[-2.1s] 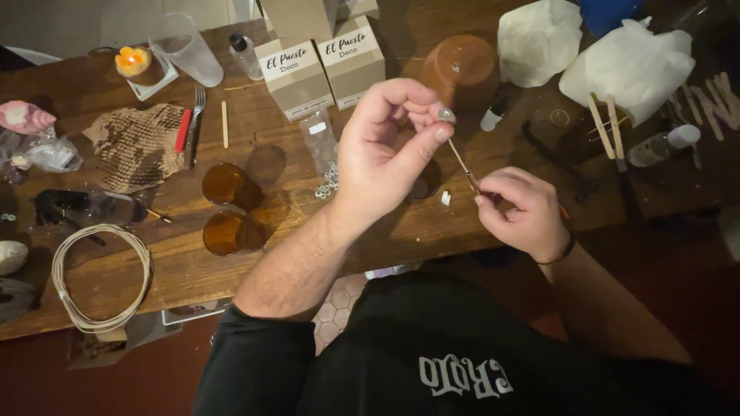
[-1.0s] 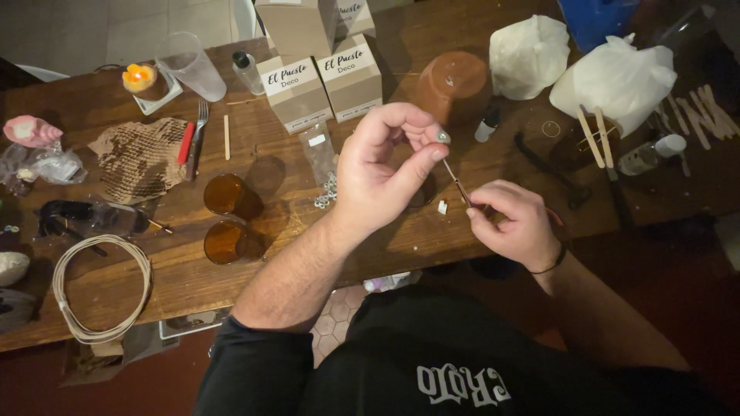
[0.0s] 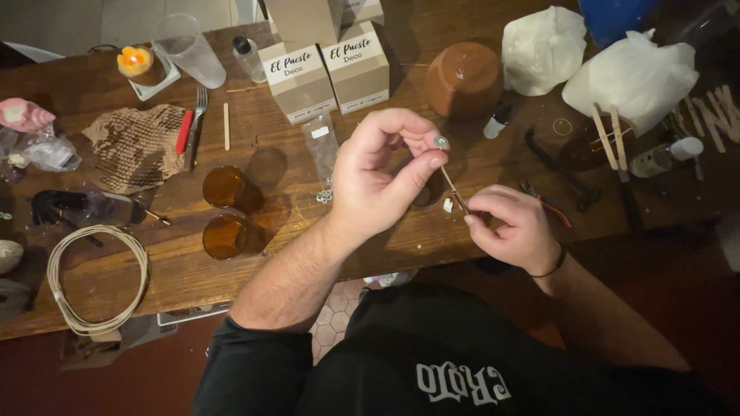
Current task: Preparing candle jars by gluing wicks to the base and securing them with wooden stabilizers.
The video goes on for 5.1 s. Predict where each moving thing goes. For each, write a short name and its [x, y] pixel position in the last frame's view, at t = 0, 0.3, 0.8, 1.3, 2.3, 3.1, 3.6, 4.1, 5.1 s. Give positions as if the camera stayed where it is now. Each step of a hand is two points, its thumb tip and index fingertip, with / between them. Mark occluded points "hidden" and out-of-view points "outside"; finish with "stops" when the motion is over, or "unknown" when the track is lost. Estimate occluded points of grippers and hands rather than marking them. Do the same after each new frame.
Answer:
thin metal straw: [461, 203] [459, 208] [450, 218] [423, 199] [374, 165] [387, 168] stops
candle wick with metal tab: [445, 171] [452, 185] [449, 204] [387, 172] [390, 145] [402, 141] stops
small glue bottle with black nozzle: [496, 124] [496, 124] [496, 124] [496, 124] [467, 59] [425, 78] [413, 80] [412, 82] [412, 86]
left hand: [442, 156]/[427, 125] [452, 186]/[440, 153] [456, 227]/[448, 196] [391, 190]/[386, 183] [386, 174]/[379, 154] [395, 178]/[392, 158] stops
right hand: [468, 214]/[464, 208] [466, 220]/[461, 212] [449, 225]/[448, 217] [494, 148]/[525, 122] [471, 66]/[459, 38] [420, 79]/[422, 69] [410, 84]/[414, 71] [407, 86]/[410, 74] [404, 90]/[412, 82]

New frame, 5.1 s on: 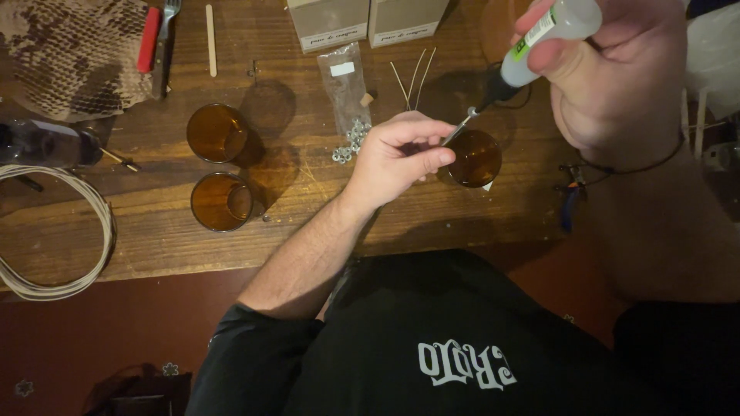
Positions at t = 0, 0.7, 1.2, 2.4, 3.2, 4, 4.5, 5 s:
thin metal straw: [446, 141] [446, 140] [444, 138] [445, 140] [444, 141] [435, 137] [433, 137] [430, 132]
candle wick with metal tab: [471, 113] [469, 113] [468, 111] [469, 111] [468, 114] [458, 111] [457, 113] [453, 107]
small glue bottle with black nozzle: [543, 44] [538, 35] [540, 41] [529, 45] stops
left hand: [451, 159]/[452, 132] [449, 157]/[450, 131] [449, 155]/[451, 128] [450, 155]/[450, 129] [449, 156]/[449, 130] [444, 153]/[440, 126] [442, 153]/[437, 124] [427, 141]/[432, 119]
right hand: [531, 49]/[532, 34] [557, 14]/outside [543, 32]/[558, 12] [529, 34]/[546, 17] [545, 19]/[565, 12] outside/[550, 10] outside/[556, 42] outside/[567, 2]

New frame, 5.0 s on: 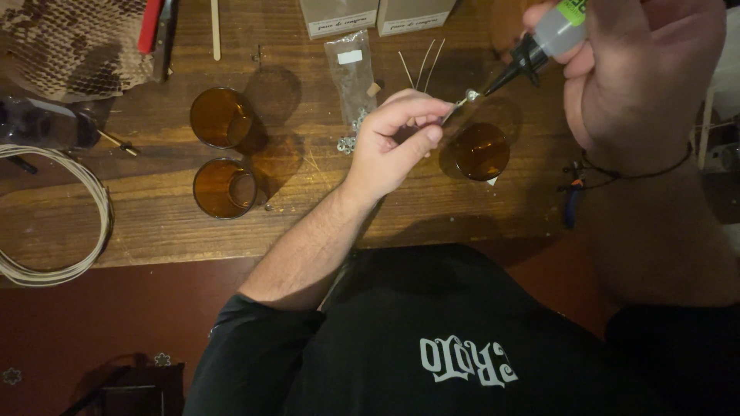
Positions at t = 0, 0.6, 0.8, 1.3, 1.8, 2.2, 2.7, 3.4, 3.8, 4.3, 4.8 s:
thin metal straw: [444, 121] [445, 122] [444, 124] [442, 126] [441, 125] [439, 124] [442, 119] [453, 191] [441, 212] [501, 226] [518, 198]
candle wick with metal tab: [469, 97] [472, 95] [469, 96] [467, 98] [464, 99] [462, 95] [462, 89] [462, 168] [446, 194] [511, 174] [519, 140]
small glue bottle with black nozzle: [557, 32] [552, 32] [549, 34] [537, 34] [538, 28] [573, 31] [582, 69] [550, 102] [557, 96] stops
left hand: [440, 131]/[447, 108] [446, 137]/[443, 115] [447, 140]/[444, 117] [451, 140]/[444, 115] [451, 138]/[442, 115] [447, 136]/[438, 113] [451, 131]/[442, 107] [460, 202]/[451, 188] [447, 221]/[443, 210] [523, 205]/[506, 195] [542, 183]/[521, 181]
right hand: outside outside outside outside outside/[575, 38] [616, 7]/outside [610, 72]/[592, 66] [569, 89]/[555, 95] [583, 90]/[576, 77] [507, 233]/[513, 209] [512, 227]/[517, 212]

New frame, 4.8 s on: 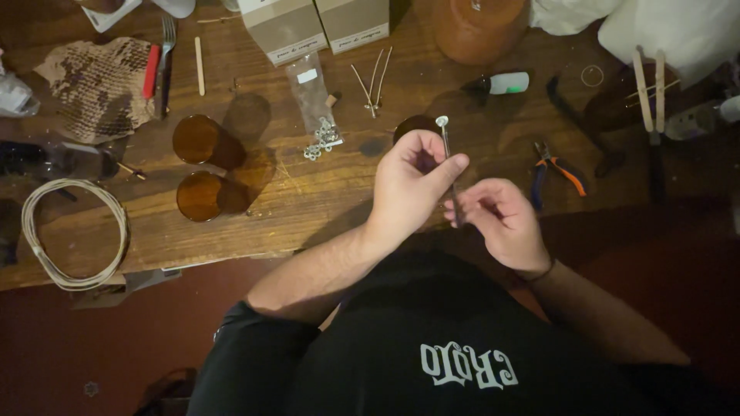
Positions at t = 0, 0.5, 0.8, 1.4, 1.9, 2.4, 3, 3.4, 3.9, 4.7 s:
thin metal straw: [452, 179] [476, 180] [482, 181] [470, 210] [470, 220] [465, 212] [464, 209] [464, 205] [460, 200] [459, 178]
candle wick with metal tab: [443, 125] [455, 136] [452, 143] [426, 173] [421, 162] [418, 158] [424, 163] [425, 162] stops
amber glass jar: [414, 127] [414, 127] [417, 144] [423, 160] [423, 162] [423, 164] [423, 164] [423, 164] [422, 161] [419, 156]
left hand: [463, 161]/[445, 162] [421, 187]/[373, 126] [420, 182]/[406, 120] [413, 173]/[414, 132] [412, 172]/[413, 134] [412, 173]/[413, 136] [405, 172]/[412, 136] [408, 175]/[412, 137] [407, 170]/[412, 135] [409, 172]/[408, 132]
right hand: [458, 209]/[461, 194] [490, 219]/[492, 203] [512, 205]/[497, 208] [492, 230]/[479, 228] [470, 227]/[459, 226] [461, 209]/[448, 208] [460, 202]/[446, 201] [456, 195]/[442, 196] [468, 182]/[440, 184] [454, 175]/[436, 167]

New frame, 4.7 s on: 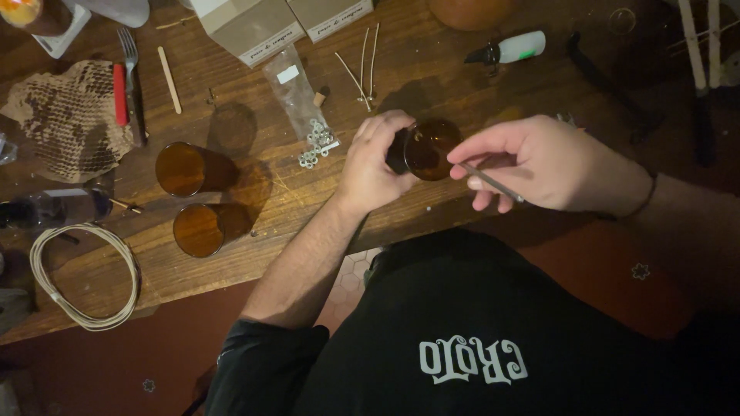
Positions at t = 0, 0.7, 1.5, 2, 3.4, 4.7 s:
thin metal straw: [479, 176] [448, 132] [443, 128] [447, 130] hidden [509, 158]
candle wick with metal tab: [434, 146] [418, 138] [420, 138] [421, 138] [430, 131] [430, 131]
amber glass jar: [429, 150] [420, 143] [418, 142] [418, 142] [421, 136] [423, 127]
left hand: [418, 166]/[413, 124] [423, 171]/[410, 123] [431, 175]/[409, 123] [431, 175]/[409, 123] [427, 173]/[406, 112] [340, 137]/[339, 126]
right hand: [473, 173]/[450, 164] [436, 139]/[433, 126] stops

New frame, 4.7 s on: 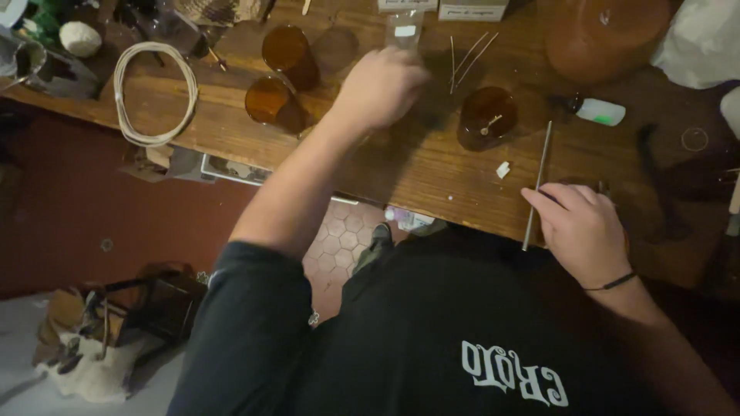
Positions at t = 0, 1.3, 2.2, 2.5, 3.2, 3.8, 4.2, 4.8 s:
thin metal straw: [538, 185] [528, 201] [528, 195] [489, 183] [431, 166] [457, 160] [460, 147] [461, 138]
small glue bottle with black nozzle: [593, 110] [593, 110] [593, 110] [587, 109] [636, 119] [562, 97] [572, 82] [569, 78]
candle wick with metal tab: [452, 62] [573, 109] [552, 185] [511, 176] [461, 153] [478, 145] [484, 131] [483, 120]
left hand: [415, 91]/[419, 83] [568, 129]/[569, 126] [532, 209]/[543, 202] [492, 194]/[499, 188] [443, 167]/[462, 150] [466, 167]/[478, 141] [472, 153]/[483, 127] [474, 144]/[484, 115]
right hand: [548, 209]/[525, 194] [504, 239]/[518, 223] [555, 200]/[562, 190] [594, 137]/[615, 99] [641, 141]/[656, 97] [557, 87]/[554, 75] [565, 70]/[567, 56] [556, 66]/[567, 45]

